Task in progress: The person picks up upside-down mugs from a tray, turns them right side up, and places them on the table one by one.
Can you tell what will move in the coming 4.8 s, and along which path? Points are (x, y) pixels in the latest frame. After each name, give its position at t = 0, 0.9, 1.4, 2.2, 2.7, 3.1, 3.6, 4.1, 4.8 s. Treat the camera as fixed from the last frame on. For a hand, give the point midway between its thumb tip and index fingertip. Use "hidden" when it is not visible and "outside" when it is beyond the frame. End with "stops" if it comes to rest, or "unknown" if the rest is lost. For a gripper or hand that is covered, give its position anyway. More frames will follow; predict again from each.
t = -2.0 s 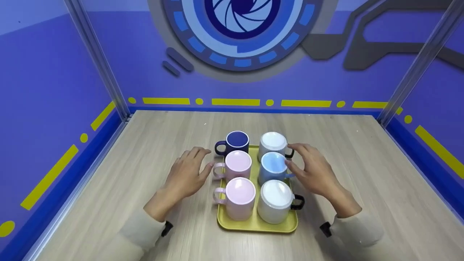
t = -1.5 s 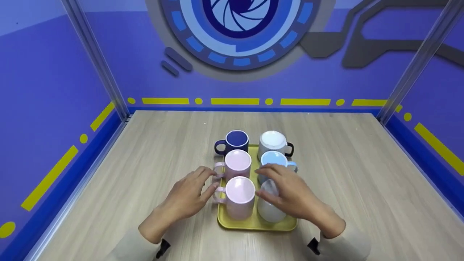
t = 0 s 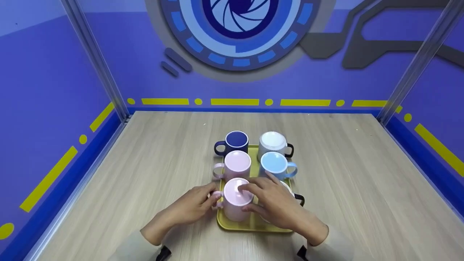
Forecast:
pink mug: (238, 199) (238, 185) (243, 178) (260, 172) (267, 171) stops
left hand: (223, 199) (221, 185) (226, 178) (240, 171) (247, 168) (247, 168) (249, 167) (246, 169) (247, 177)
right hand: (243, 202) (245, 185) (255, 174) (266, 174) (272, 172) stops

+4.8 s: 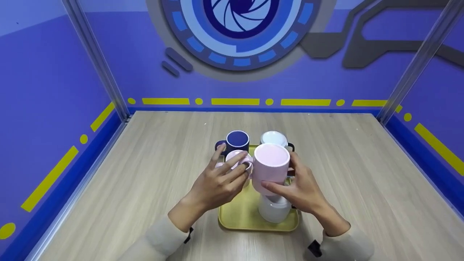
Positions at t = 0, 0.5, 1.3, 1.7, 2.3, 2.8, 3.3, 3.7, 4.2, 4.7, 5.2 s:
pink mug: (270, 169) (270, 172) (271, 170) (267, 167) (269, 175) (270, 171) (268, 170) (267, 170) (267, 170) (260, 167) (252, 167)
left hand: (249, 176) (249, 181) (251, 189) (249, 185) (251, 185) (250, 176) (248, 169) (248, 167) (248, 167) (240, 166) (232, 168)
right hand: (273, 169) (273, 168) (288, 161) (278, 176) (274, 178) (274, 176) (275, 171) (274, 169) (275, 170) (278, 184) (291, 202)

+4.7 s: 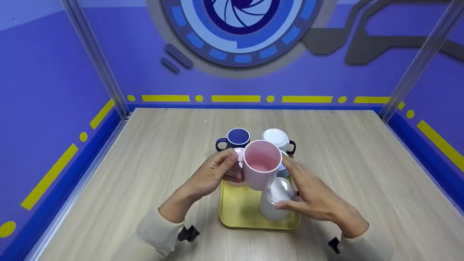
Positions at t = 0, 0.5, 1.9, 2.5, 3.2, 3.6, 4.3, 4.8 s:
pink mug: (261, 165) (253, 165) (239, 161) (215, 140) (194, 131) (185, 135) (176, 140) (174, 141)
left hand: (241, 164) (233, 167) (221, 163) (201, 150) (186, 146) (182, 149) (175, 150) (171, 152)
right hand: (279, 182) (292, 200) (293, 208) stops

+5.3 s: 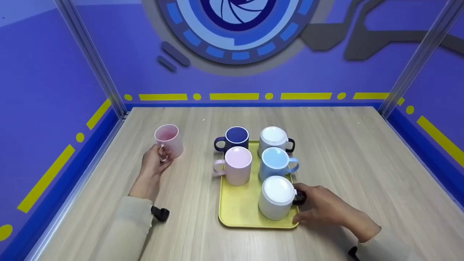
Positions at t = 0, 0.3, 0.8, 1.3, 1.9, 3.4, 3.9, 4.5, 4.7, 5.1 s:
left hand: (165, 152) (166, 152) (161, 149) (178, 153) (200, 164) (270, 200) (274, 200) (276, 199) (277, 197) (277, 189)
right hand: (293, 206) (293, 205) (293, 205) (294, 205) (294, 203) (302, 200) (301, 200) (301, 199) (301, 197) (303, 190)

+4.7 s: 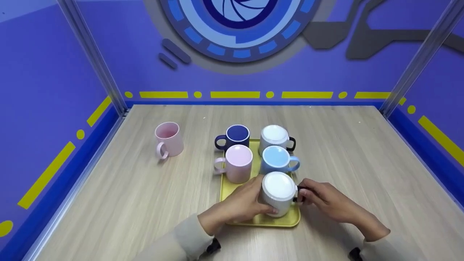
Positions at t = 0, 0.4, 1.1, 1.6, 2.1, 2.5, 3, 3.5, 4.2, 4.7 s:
white ribbed mug with black handle: (277, 194) (278, 188) (269, 183) (263, 185) (260, 184) (261, 183) (263, 183) (262, 184) (265, 182) (266, 182)
left hand: (277, 196) (278, 188) (272, 185) (266, 186) (264, 185) (264, 185) (266, 185) (266, 188) (258, 186) (264, 189)
right hand: (302, 196) (303, 189) (297, 184) (291, 185) (286, 185) (284, 185) (285, 185) (287, 186) (288, 183) (289, 182)

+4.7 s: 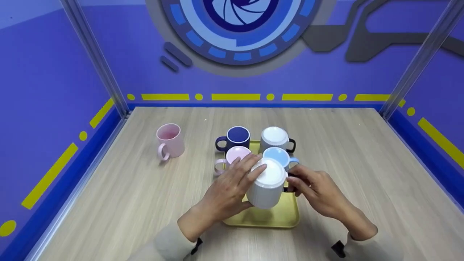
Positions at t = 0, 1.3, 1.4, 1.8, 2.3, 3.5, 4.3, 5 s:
white ribbed mug with black handle: (266, 183) (263, 182) (263, 182) (263, 184) (264, 188) (262, 190) stops
left hand: (264, 189) (261, 189) (260, 189) (261, 190) (262, 192) (263, 183) (269, 195) (270, 197)
right hand: (289, 182) (294, 191) (294, 192) (288, 196) (286, 197) (283, 202) (284, 199) (289, 199)

